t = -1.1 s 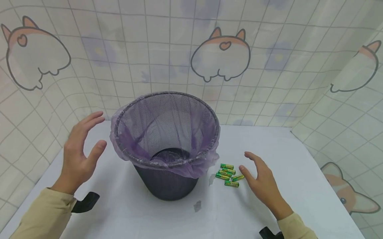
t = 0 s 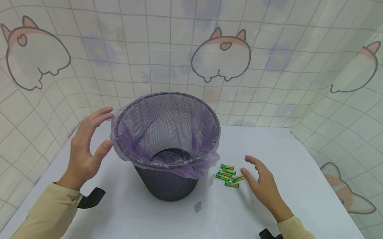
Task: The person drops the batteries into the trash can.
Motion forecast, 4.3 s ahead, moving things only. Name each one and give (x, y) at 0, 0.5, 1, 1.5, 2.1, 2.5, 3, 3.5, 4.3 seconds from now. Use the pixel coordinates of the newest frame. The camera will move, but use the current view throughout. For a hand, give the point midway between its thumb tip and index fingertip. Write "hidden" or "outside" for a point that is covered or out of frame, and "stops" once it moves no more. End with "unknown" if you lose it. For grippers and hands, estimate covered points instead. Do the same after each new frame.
left hand: (114, 126) (120, 127) (124, 128) (127, 128) stops
right hand: (241, 161) (243, 162) (245, 163) (245, 164) (245, 165) (244, 167) (243, 169) (242, 171) (240, 173)

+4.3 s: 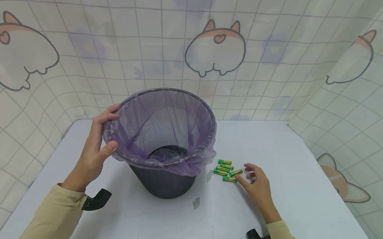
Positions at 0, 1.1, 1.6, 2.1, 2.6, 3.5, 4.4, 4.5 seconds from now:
green and yellow battery: (236, 173) (237, 172) (239, 171) (239, 171) (241, 168) (242, 162) (242, 157) (242, 157)
right hand: (238, 169) (235, 168) (237, 168) (237, 168) (238, 166) (240, 159) (240, 155) (240, 155)

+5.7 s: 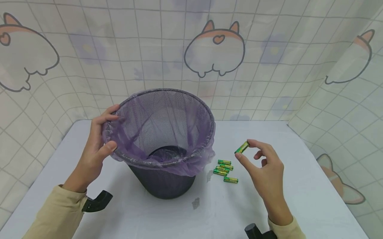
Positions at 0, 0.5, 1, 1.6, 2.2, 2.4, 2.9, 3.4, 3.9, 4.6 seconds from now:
green and yellow battery: (242, 148) (240, 143) (237, 138) (232, 134) (231, 133) (231, 132) (227, 131) (218, 129) (212, 127) (204, 131)
left hand: (121, 128) (120, 128) (121, 128) (119, 127) (113, 125) (115, 125) (123, 129) stops
right hand: (240, 147) (239, 141) (236, 138) (231, 134) (229, 133) (229, 133) (226, 131) (217, 129) (211, 128) (205, 128)

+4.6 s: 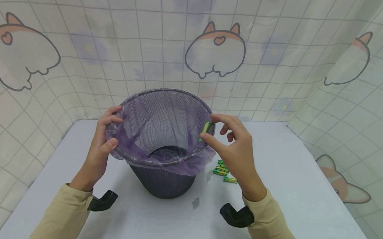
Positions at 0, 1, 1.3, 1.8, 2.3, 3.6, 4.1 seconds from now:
right hand: (206, 127) (218, 130) (221, 132) (226, 135) (230, 141) (235, 158) (232, 165)

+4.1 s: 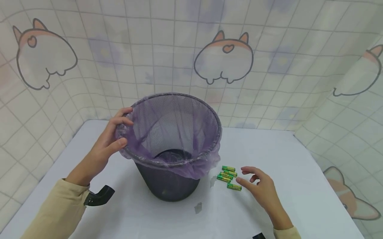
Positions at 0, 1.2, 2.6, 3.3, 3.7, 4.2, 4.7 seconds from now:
green and yellow battery: (234, 187) (233, 186) (234, 181) (238, 177) (240, 172) (241, 171) (240, 167)
right hand: (236, 171) (233, 184) (232, 179) (237, 174) (239, 171) (239, 169) (240, 166)

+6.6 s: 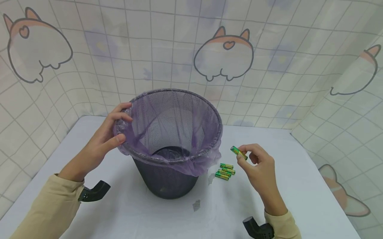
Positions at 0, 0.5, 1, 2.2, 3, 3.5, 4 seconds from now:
green and yellow battery: (239, 153) (239, 150) (238, 146) (237, 138) (233, 136) (231, 135) (227, 133)
right hand: (237, 152) (237, 149) (236, 146) (235, 138) (232, 137) (229, 136) (225, 134)

